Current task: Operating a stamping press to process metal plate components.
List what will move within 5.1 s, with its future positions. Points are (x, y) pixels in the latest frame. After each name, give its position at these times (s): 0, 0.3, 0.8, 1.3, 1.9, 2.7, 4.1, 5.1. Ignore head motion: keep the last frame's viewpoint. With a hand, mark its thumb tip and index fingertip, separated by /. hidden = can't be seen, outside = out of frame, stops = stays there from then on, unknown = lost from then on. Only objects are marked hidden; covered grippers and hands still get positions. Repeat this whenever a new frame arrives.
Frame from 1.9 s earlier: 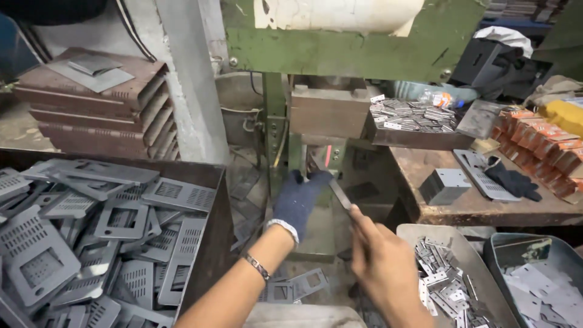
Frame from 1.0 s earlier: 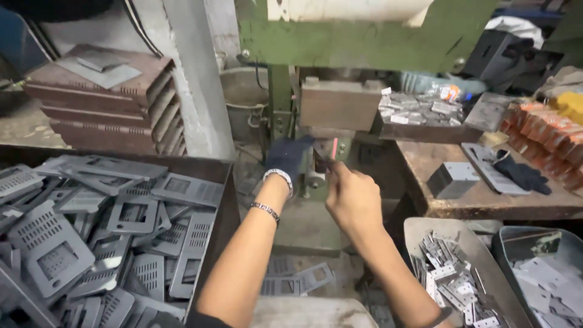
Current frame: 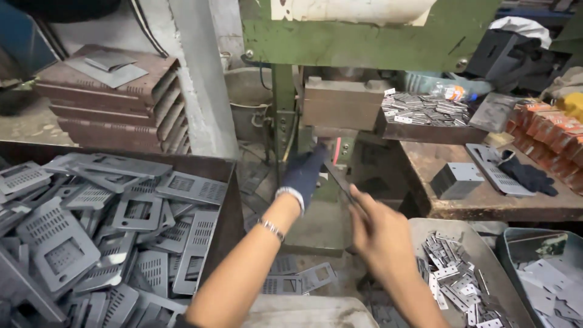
flat metal hand file: (343, 184) (337, 171) (342, 199) (343, 173) (326, 165) (343, 187) (416, 277) (358, 203)
left hand: (320, 149)/(326, 165) (316, 150)/(317, 153) (328, 166)/(330, 177) (325, 136)/(327, 157) (311, 126)/(306, 135) (322, 149)/(325, 152) (322, 160)/(322, 161) (310, 156)/(320, 163)
right hand: (353, 212)/(354, 189) (347, 200)/(347, 183) (350, 234)/(352, 210) (352, 192)/(353, 178) (336, 175)/(337, 169) (352, 215)/(352, 192) outside/(443, 313) (373, 247)/(375, 223)

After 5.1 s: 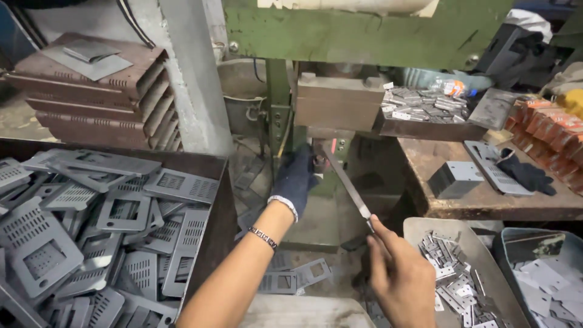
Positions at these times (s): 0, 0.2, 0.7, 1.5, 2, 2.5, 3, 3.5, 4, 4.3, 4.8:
flat metal hand file: (353, 193) (334, 175) (342, 182) (341, 192) (327, 157) (322, 155) (340, 179) (333, 176) (328, 157) (334, 184) (323, 153)
left hand: (304, 145)/(314, 151) (296, 133)/(311, 146) (312, 141)/(315, 148) (314, 150)/(316, 156) (300, 129)/(302, 127) (300, 126)/(302, 128) (310, 144)/(313, 148) (308, 140)/(309, 144) (306, 121)/(303, 123) (310, 141)/(314, 149) (302, 127)/(299, 120)
right hand: (368, 238)/(370, 214) (351, 212)/(351, 190) (358, 226)/(352, 195) (356, 230)/(355, 204) (340, 191)/(340, 174) (334, 179)/(331, 167) (354, 218)/(352, 190) (346, 218)/(345, 190) (339, 181)/(338, 167) (350, 221)/(350, 198) (338, 176)/(337, 163)

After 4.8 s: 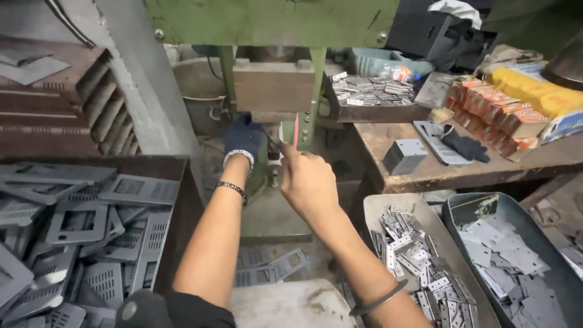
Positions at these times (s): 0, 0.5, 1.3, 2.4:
flat metal hand file: (275, 144) (279, 160) (280, 156) (419, 270)
left hand: (254, 121)/(251, 115) (253, 134)/(254, 131) (254, 123)/(257, 127) (265, 147)/(275, 150)
right hand: (285, 163)/(283, 151) (292, 192)/(288, 169) (293, 186)/(289, 166) (432, 300)/(436, 287)

